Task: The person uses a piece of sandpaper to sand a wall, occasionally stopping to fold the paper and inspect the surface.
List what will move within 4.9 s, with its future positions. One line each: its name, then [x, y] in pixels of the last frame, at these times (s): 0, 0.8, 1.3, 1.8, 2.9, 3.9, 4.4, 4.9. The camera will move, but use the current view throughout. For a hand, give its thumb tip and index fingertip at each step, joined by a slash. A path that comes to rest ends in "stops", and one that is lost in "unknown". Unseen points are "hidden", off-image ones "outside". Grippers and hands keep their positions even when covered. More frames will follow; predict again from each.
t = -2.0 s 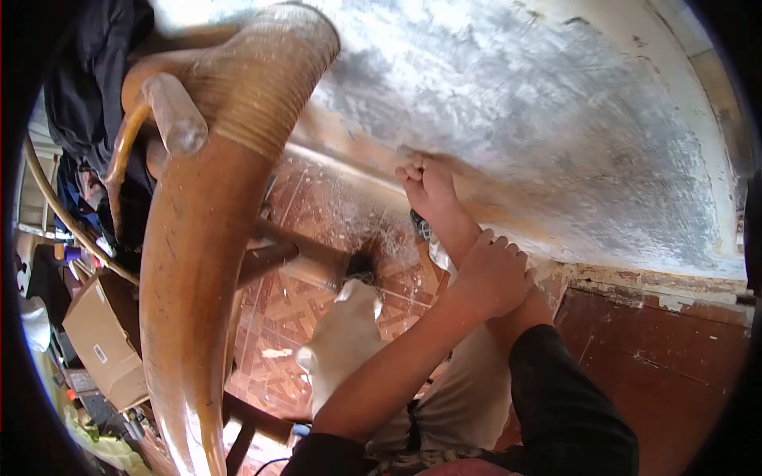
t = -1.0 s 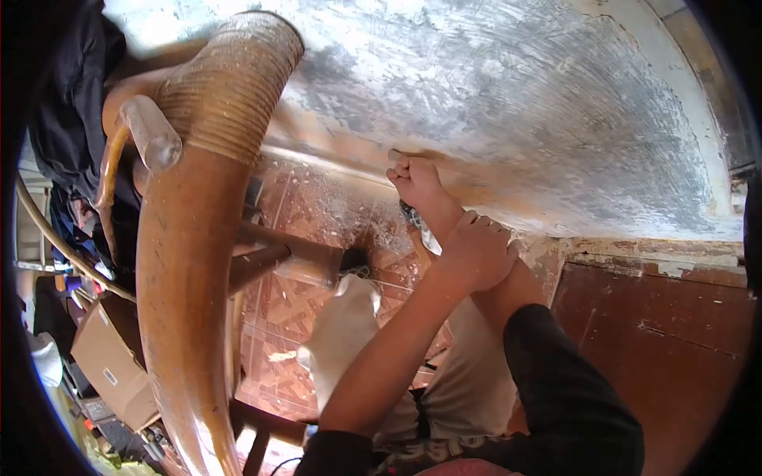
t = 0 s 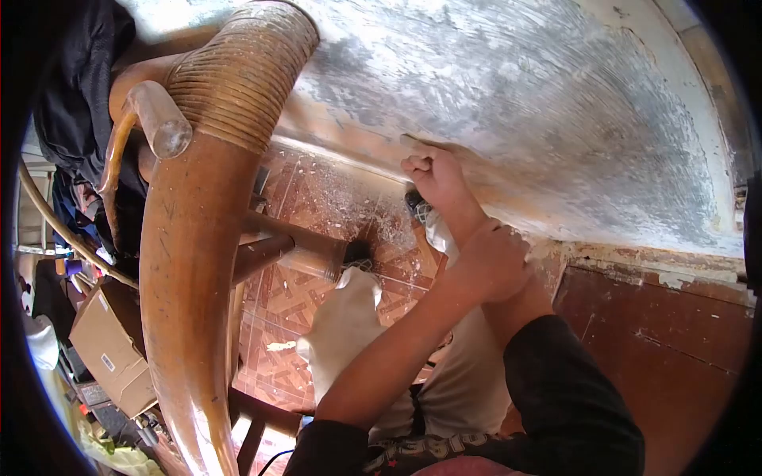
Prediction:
small folded piece of brown sandpaper: [412, 143] [431, 140] [456, 144] [414, 125] [408, 149] [439, 146] [437, 140] [432, 143]
left hand: [532, 259]/[514, 255] [456, 158]/[449, 147] [424, 144]/[441, 149] [406, 137]/[403, 136] [393, 147]/[385, 141] [436, 143]/[429, 141] [418, 144]/[416, 138] [433, 164]/[436, 155]
right hand: [419, 151]/[418, 145] [432, 149]/[423, 150] [453, 163]/[442, 162] [446, 151]/[440, 161] [412, 162]/[409, 142] [455, 142]/[439, 137] [455, 135]/[446, 132] [442, 143]/[435, 140]

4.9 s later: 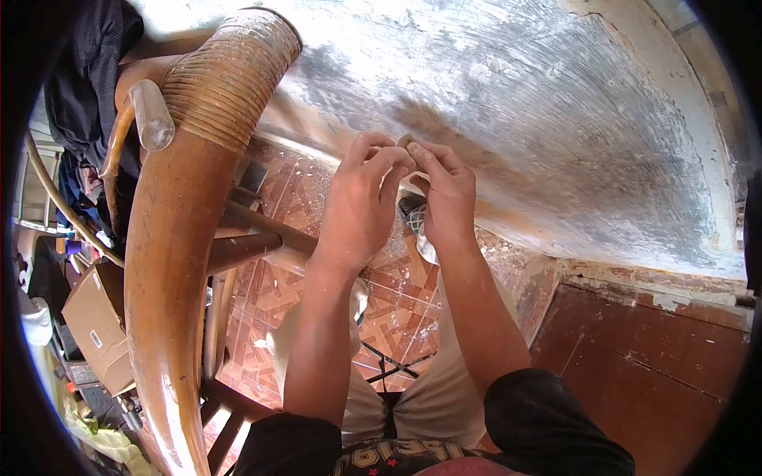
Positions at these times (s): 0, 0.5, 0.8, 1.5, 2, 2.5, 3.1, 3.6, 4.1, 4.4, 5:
small folded piece of brown sandpaper: [406, 148] [392, 160] [394, 160] [387, 156] [371, 147] [374, 157] [391, 172] [372, 176] [376, 158] [379, 146] [385, 152]
left hand: [402, 168]/[405, 159] [380, 168]/[387, 159] [381, 163]/[385, 154] [387, 161]/[381, 155] [356, 157]/[364, 141] [372, 166]/[373, 156] [377, 176]/[372, 175] [360, 175]/[358, 168] [359, 159]/[355, 140] [357, 143]/[364, 135] [378, 150]/[391, 148]
right hand: [418, 148]/[413, 145] [404, 151]/[395, 150] [409, 147]/[396, 145] [397, 154]/[399, 147] [376, 170]/[380, 161] [382, 164]/[381, 158] [401, 171]/[390, 148] [375, 188]/[380, 171] [371, 167]/[383, 146] [380, 158]/[376, 146] [409, 157]/[393, 151]

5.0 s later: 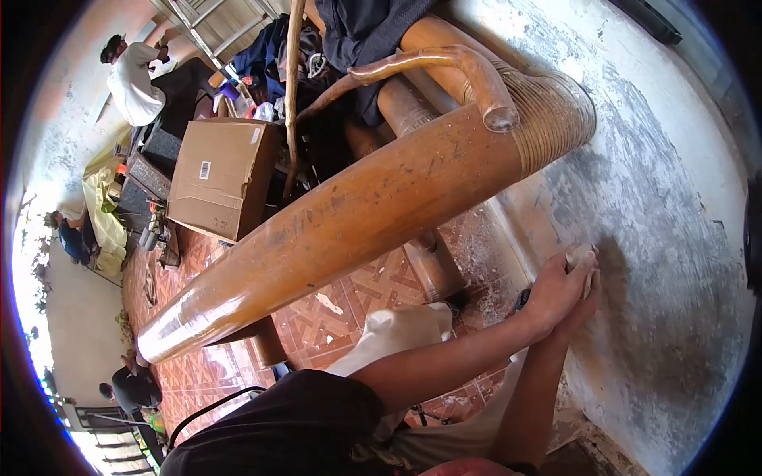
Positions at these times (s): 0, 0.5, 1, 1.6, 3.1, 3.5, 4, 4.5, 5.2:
small folded piece of brown sandpaper: [580, 257] [576, 254] [564, 243] [556, 238] [566, 258] [571, 268] [581, 273] [583, 277] [587, 285]
left hand: [588, 256]/[590, 259] [586, 253]/[587, 256] [572, 237]/[581, 237] [552, 231]/[563, 236] [577, 255]/[580, 258] [574, 245]/[582, 248] [572, 253]/[595, 242] [578, 258]/[599, 263] [589, 270]/[599, 276]
right hand: [586, 271]/[578, 258] [585, 274]/[579, 255] [587, 277]/[574, 259] [576, 269]/[574, 255] [567, 270]/[563, 252] [567, 267]/[564, 261] [557, 271]/[554, 268] [554, 267]/[546, 266] [554, 262]/[545, 264]

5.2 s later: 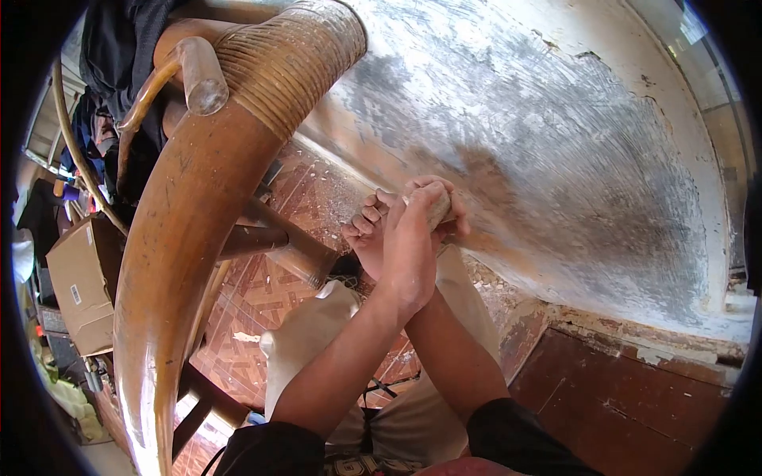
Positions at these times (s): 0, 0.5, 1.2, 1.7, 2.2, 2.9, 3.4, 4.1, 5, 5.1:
small folded piece of brown sandpaper: [436, 206] [456, 213] [407, 186] [413, 197] [416, 197] [436, 193] [437, 184] stops
left hand: [429, 188]/[447, 187] [448, 197]/[469, 195] [415, 186]/[416, 175] [432, 202]/[428, 186] [511, 317]/[517, 296] [522, 322]/[525, 299] [535, 301]/[530, 298] [534, 285]/[534, 290] [526, 276]/[525, 280] [525, 273]/[523, 277]
right hand: [393, 195]/[383, 203] [408, 195]/[390, 195] [438, 184]/[416, 181] [418, 214]/[411, 206] [418, 190]/[414, 189] [437, 186]/[431, 184] [439, 184]/[431, 178] [433, 175]/[428, 170] stops

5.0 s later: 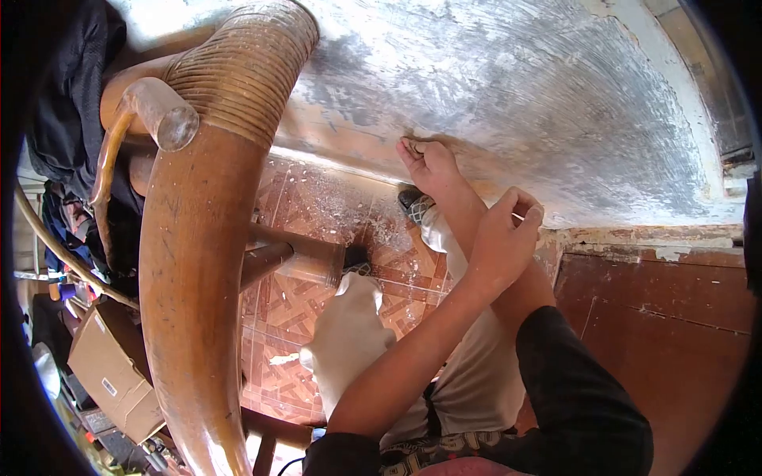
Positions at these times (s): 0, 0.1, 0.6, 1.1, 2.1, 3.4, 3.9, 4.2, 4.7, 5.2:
left hand: [537, 207]/[537, 212] [535, 206]/[534, 210] [538, 202]/[538, 206] [526, 192]/[528, 198] [529, 196]/[530, 199] [528, 196]/[528, 199] [528, 198]/[528, 198] [525, 195]/[525, 197] [520, 186]/[521, 188] [517, 189]/[519, 192]

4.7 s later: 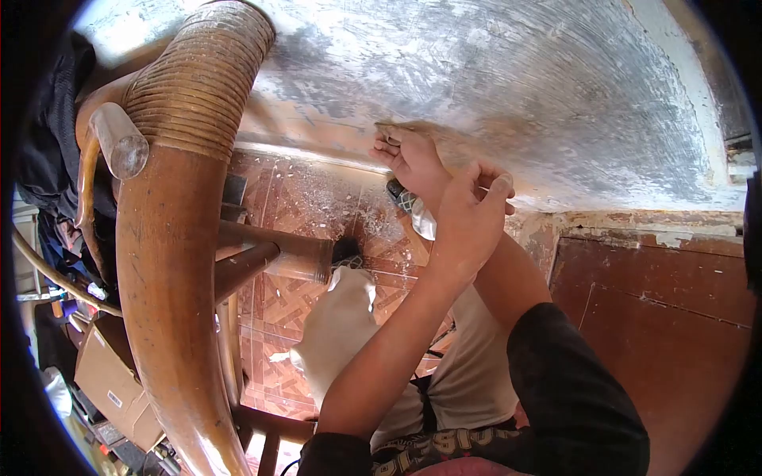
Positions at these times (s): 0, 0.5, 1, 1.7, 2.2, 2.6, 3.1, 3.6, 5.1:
small folded piece of brown sandpaper: [388, 134] [393, 141] [402, 132] [411, 147] [405, 150] [406, 149] [400, 145] [390, 145] [392, 115]
left hand: [504, 175]/[506, 177] [501, 178]/[504, 182] [492, 170]/[493, 173] [510, 206]/[500, 193] [509, 239]/[506, 219] [512, 236]/[508, 218] [515, 238]/[513, 218] [520, 237]/[520, 220] [392, 130]/[384, 135]
right hand: [390, 129]/[383, 131] [392, 140]/[388, 136] [405, 132]/[398, 129] [408, 148]/[404, 148] [403, 151]/[398, 148] [404, 153]/[401, 147] [397, 152]/[394, 143] [387, 145]/[389, 144] [411, 132]/[404, 126]

